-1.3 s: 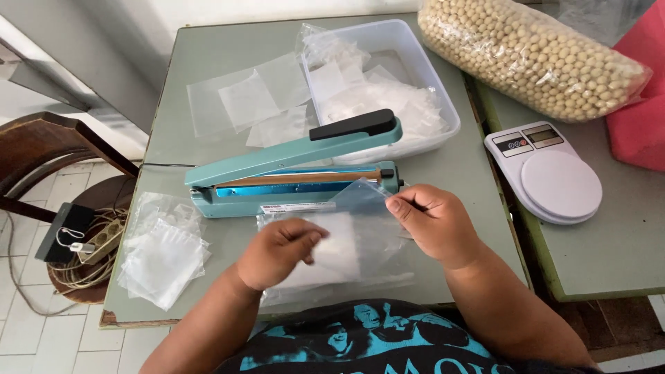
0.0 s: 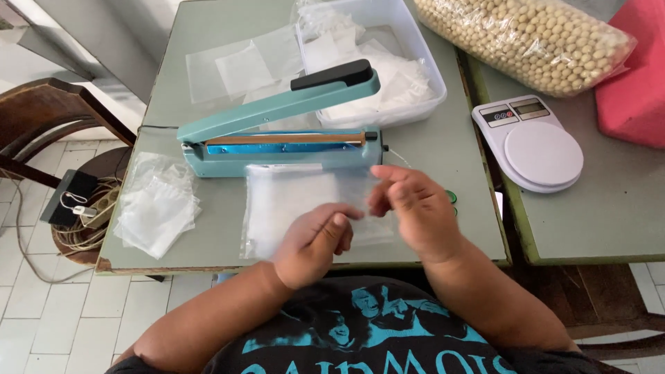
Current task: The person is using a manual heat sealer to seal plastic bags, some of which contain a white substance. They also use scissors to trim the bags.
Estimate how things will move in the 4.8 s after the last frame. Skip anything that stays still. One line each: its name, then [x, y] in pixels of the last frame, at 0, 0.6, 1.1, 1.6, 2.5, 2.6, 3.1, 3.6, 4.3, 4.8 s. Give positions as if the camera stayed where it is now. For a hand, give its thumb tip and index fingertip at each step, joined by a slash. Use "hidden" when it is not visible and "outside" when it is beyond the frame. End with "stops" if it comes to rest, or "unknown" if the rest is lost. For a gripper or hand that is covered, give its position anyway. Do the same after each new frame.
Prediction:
small clear plastic bag: [317, 199] [286, 195] [312, 199] [349, 252] [379, 258] [376, 247] [378, 231] [431, 193] [397, 210] [372, 204]
clear packet holding a white stack of bags: [306, 216] [306, 216] [306, 216] [306, 216] [306, 216] [306, 216] [306, 216] [306, 216] [318, 210] [320, 210]
left hand: [341, 212]/[360, 217] [336, 219]/[352, 217] [353, 235]/[358, 231] [314, 233]/[326, 234] [359, 245]/[363, 244] [372, 289]/[362, 226] [355, 222]/[360, 239] [341, 205]/[332, 179] [328, 196]/[330, 191] [331, 199]/[334, 193]
right hand: [391, 184]/[375, 173] [388, 221]/[381, 220] [359, 233]/[359, 240] [406, 261]/[398, 268] [381, 244]/[381, 236] [390, 236]/[389, 232] [404, 227]/[399, 221] [466, 190]/[465, 184] [425, 197]/[418, 193] [390, 198]/[383, 197]

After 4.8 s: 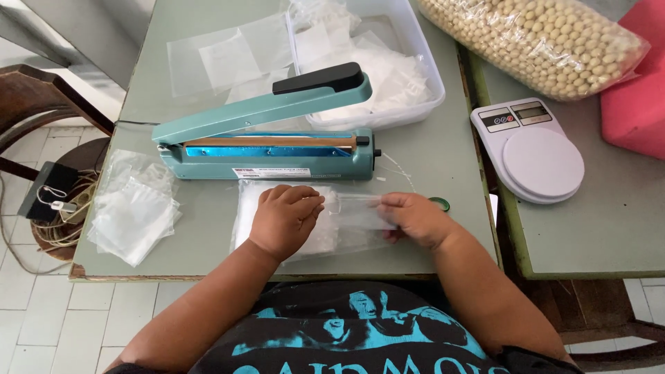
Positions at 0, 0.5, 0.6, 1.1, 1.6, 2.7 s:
small clear plastic bag: [362, 212] [357, 212] [354, 211] [339, 210] [324, 219] [310, 216]
left hand: [317, 207]/[321, 201] [317, 206]/[321, 199] [319, 205]/[323, 198] [286, 250]/[282, 199] [284, 266]/[279, 210] [293, 210]/[291, 207]
right hand: [380, 209]/[372, 206] [386, 198]/[380, 199] [385, 195]/[384, 194] [373, 189]/[368, 185] [355, 210]/[356, 213] [384, 194]/[376, 186]

